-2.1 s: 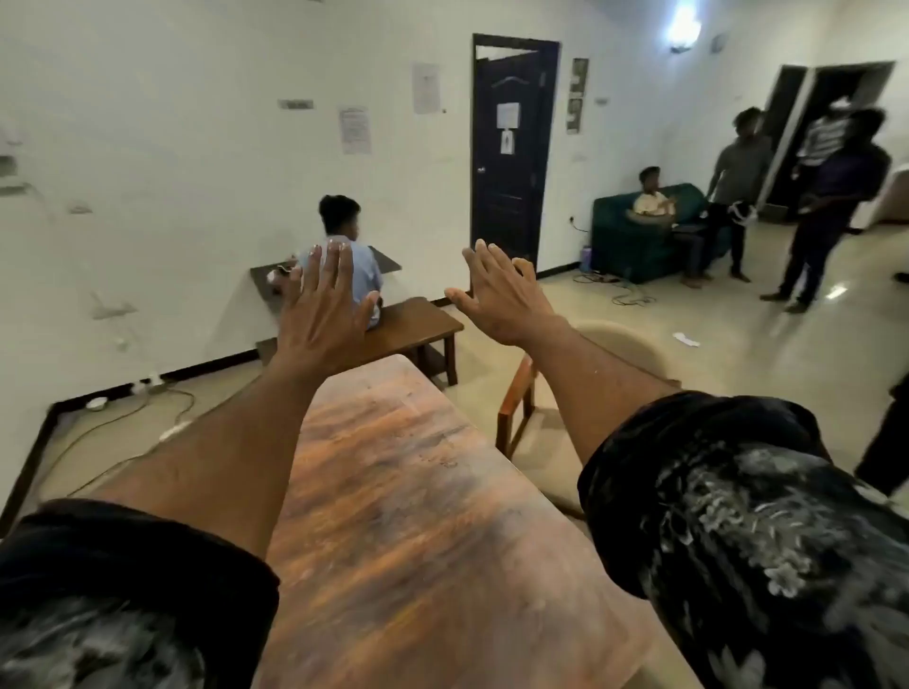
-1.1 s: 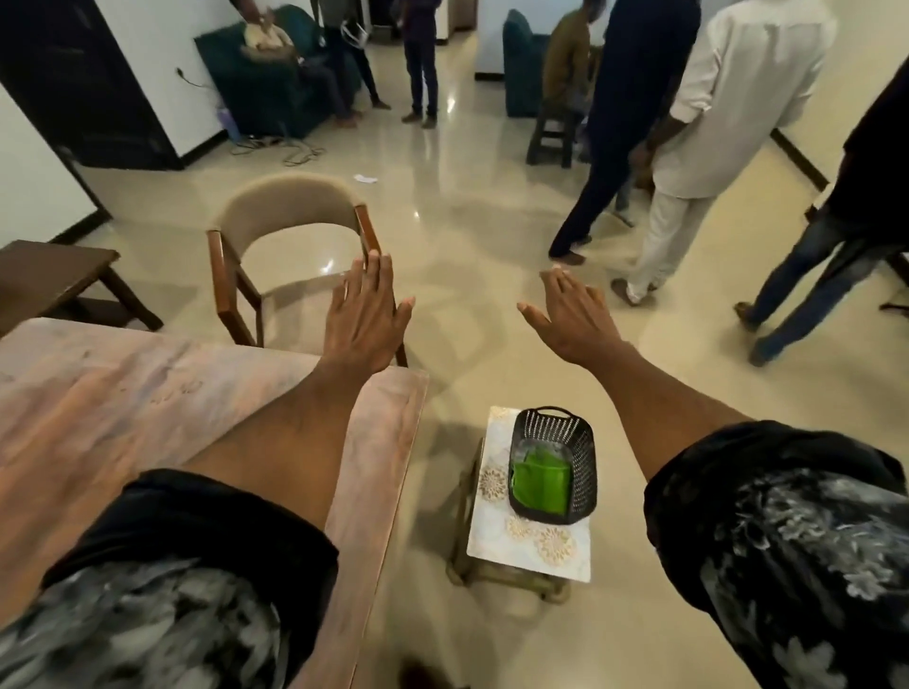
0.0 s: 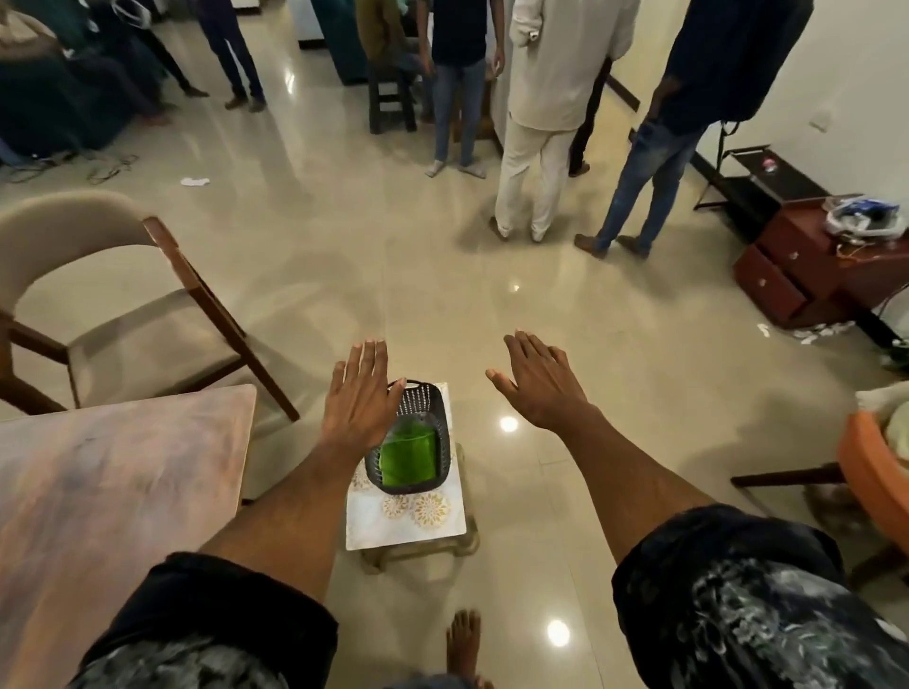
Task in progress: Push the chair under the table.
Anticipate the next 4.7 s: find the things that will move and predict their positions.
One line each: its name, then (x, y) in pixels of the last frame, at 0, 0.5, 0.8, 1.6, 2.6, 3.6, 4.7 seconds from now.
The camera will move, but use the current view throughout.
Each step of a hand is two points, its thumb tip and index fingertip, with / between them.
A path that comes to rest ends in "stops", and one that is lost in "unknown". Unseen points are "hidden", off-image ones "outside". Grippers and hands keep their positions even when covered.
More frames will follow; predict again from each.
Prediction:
left hand: (400, 377)/(376, 339) (470, 309)/(450, 279) (500, 273)/(478, 250) (454, 226)/(427, 220) (347, 178)/(319, 183) (212, 166)/(183, 173) (100, 198)/(75, 213)
right hand: (493, 367)/(511, 338) (525, 302)/(540, 281) (546, 266)/(556, 249) (483, 207)/(482, 198) (361, 160)/(350, 155) (225, 145)/(217, 148) (90, 167)/(75, 171)

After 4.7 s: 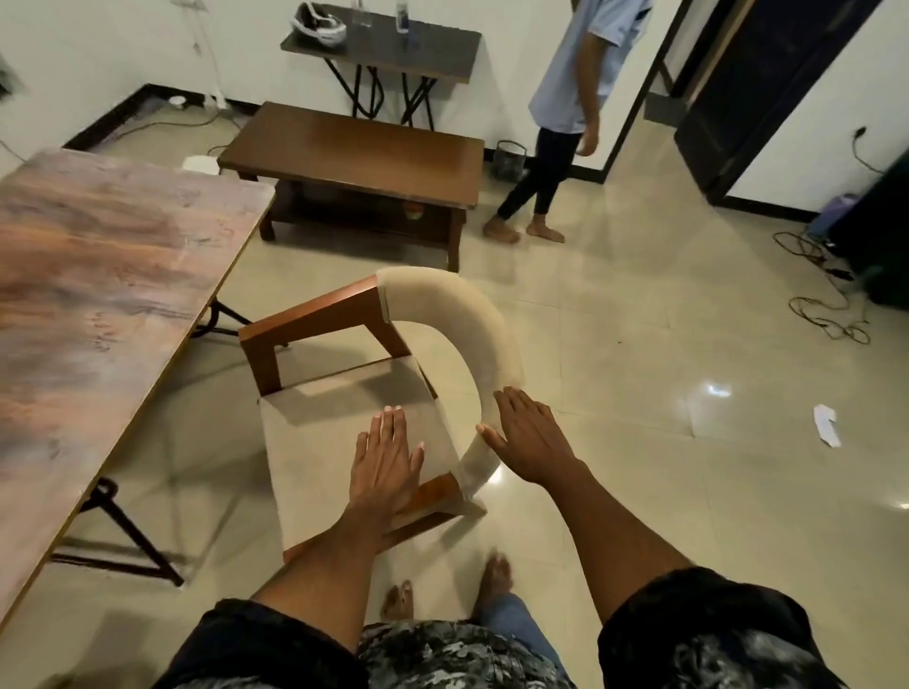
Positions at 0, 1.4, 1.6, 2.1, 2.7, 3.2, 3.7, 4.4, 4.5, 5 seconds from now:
wooden armchair with beige upholstery: (372, 412) (372, 412) (372, 412) (380, 429) (374, 427) (355, 416) (349, 421) (326, 423) (326, 423) (307, 417)
left hand: (420, 441)/(397, 407) (397, 416)/(359, 428) (438, 431)/(404, 453) (472, 426)/(484, 495) (474, 436)/(466, 488) (405, 457)/(382, 492) (466, 368)/(411, 408) (447, 377)/(390, 407) (445, 378)/(387, 407) (415, 373)/(350, 395)
right hand: (483, 424)/(498, 395) (439, 326)/(422, 308) (448, 327)/(424, 315) (454, 311)/(450, 319) (482, 299)/(465, 300) (473, 341)/(459, 333) (482, 359)/(445, 347) (456, 353)/(422, 352) (454, 356)/(421, 354) (427, 344)/(393, 345)

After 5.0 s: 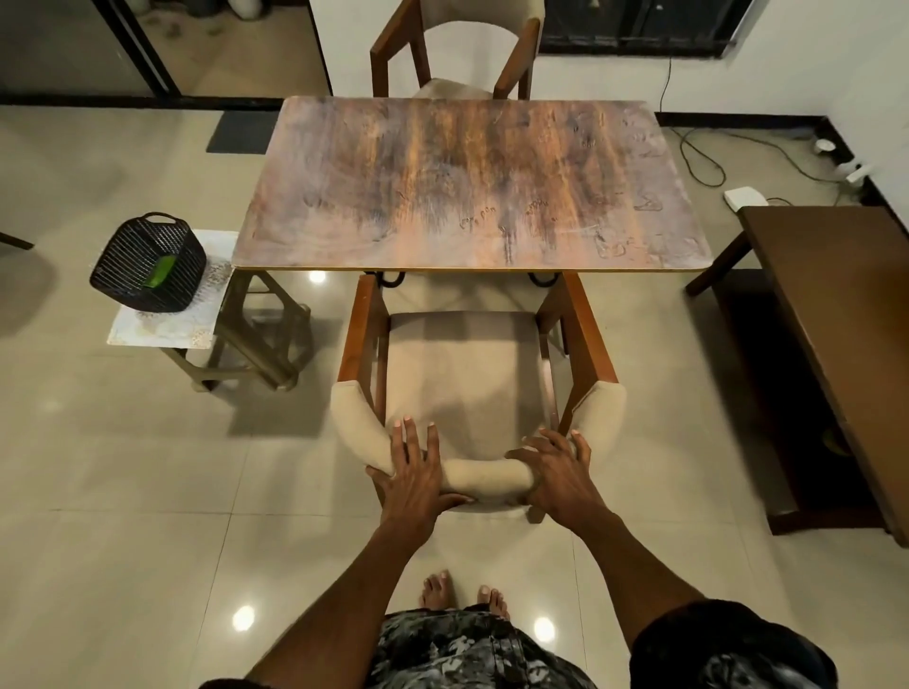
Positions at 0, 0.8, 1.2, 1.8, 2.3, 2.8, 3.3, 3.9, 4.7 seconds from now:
wooden armchair with beige upholstery: (469, 395) (465, 387) (431, 351) stops
left hand: (472, 495)/(427, 425) (458, 468)/(428, 400) (614, 357)/(597, 296) (757, 335)/(748, 279) (772, 279)/(760, 236) (812, 212)/(792, 178) (787, 152)/(762, 126) (737, 92)/(712, 73) (673, 32)/(648, 21)
right hand: (514, 502)/(506, 458) (516, 452)/(535, 408) (693, 342)/(713, 327) (871, 331)/(875, 319) (880, 271)/(884, 259) (891, 199)/(890, 192) (845, 123)/(837, 118) (776, 66)/(766, 64) (701, 7)/(687, 6)

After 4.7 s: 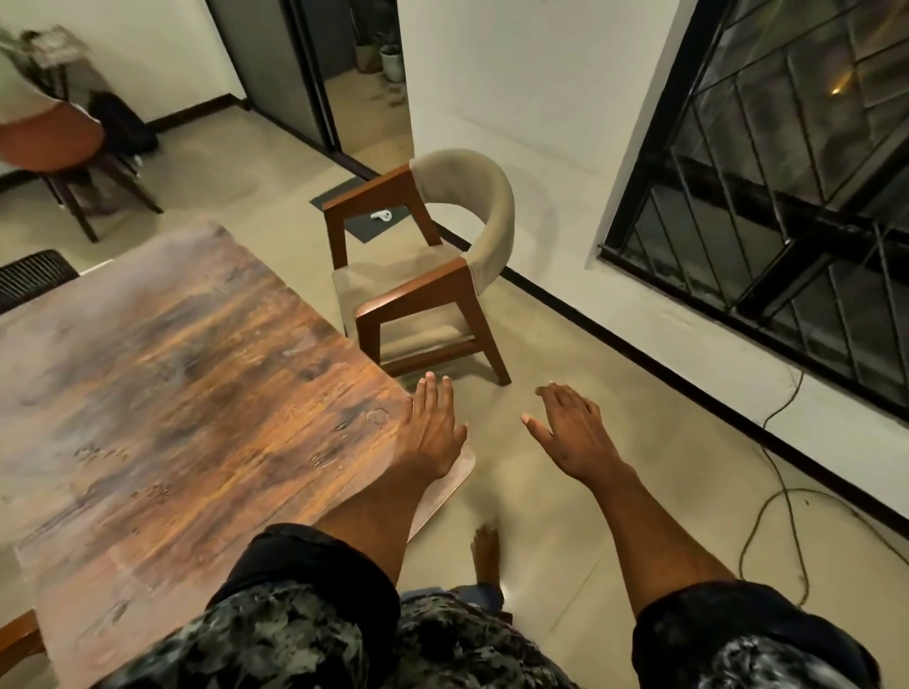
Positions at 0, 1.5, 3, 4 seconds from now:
left hand: (465, 418)/(442, 377) (518, 253)/(487, 235) (513, 189)/(476, 192) (512, 194)/(482, 215)
right hand: (528, 414)/(540, 391) (551, 242)/(549, 236) (507, 168)/(485, 161) (499, 162)/(462, 179)

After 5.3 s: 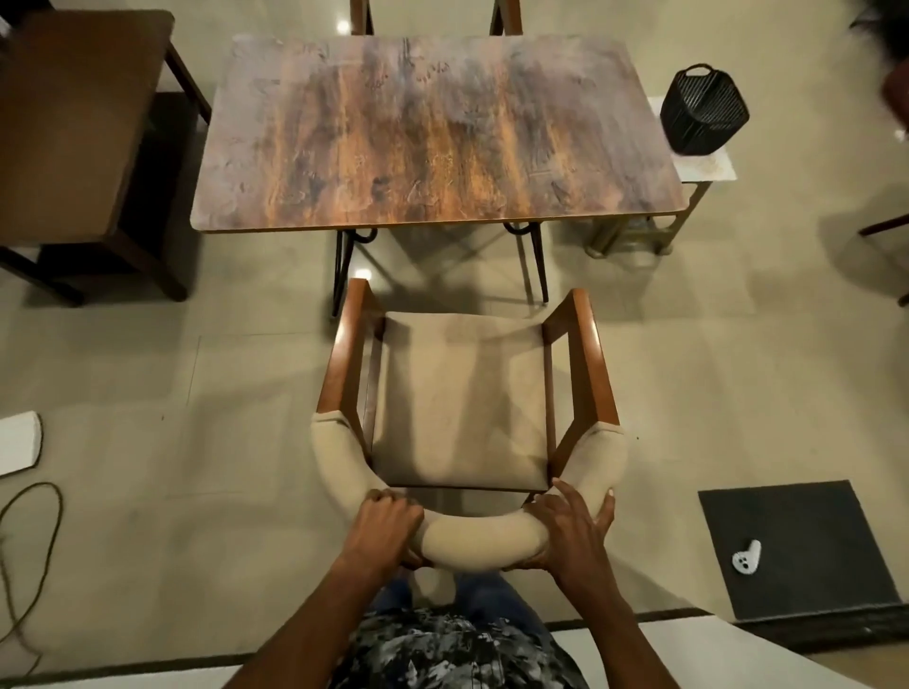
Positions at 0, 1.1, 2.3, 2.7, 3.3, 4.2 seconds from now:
wooden armchair with beige upholstery: (466, 419) (461, 368) (455, 340) (459, 335) (422, 317) (422, 317)
left hand: (415, 551)/(411, 504) (442, 476)/(427, 432) (459, 454)/(387, 387) (455, 442)/(384, 378) (545, 319)/(499, 263) (739, 271)/(727, 216)
right hand: (511, 580)/(520, 526) (549, 466)/(539, 437) (526, 446)/(542, 395) (528, 434)/(540, 386) (561, 294)/(577, 305) (806, 256)/(814, 246)

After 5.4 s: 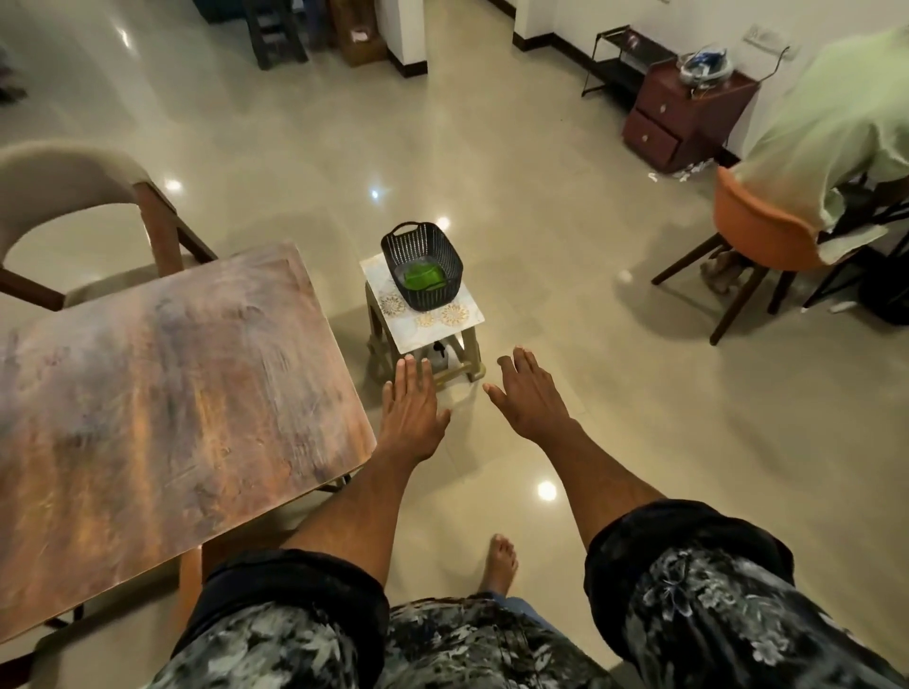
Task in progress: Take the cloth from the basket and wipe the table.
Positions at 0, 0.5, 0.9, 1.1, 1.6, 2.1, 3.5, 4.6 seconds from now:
green cloth: (422, 276) (422, 276) (422, 276) (422, 276) (422, 276) (422, 276) (423, 274) (424, 192)
left hand: (447, 403)/(420, 358) (449, 343)/(423, 306) (458, 303)/(432, 269) (462, 292)/(437, 260) (460, 262)/(431, 239) (433, 249)/(404, 235) (418, 277)/(404, 269) (427, 196)/(423, 207)
right hand: (490, 382)/(505, 357) (487, 327)/(499, 302) (498, 291)/(510, 278) (502, 279)/(512, 267) (489, 242)/(494, 233) (461, 230)/(463, 221) (436, 267)/(424, 256) (419, 167)/(413, 158)

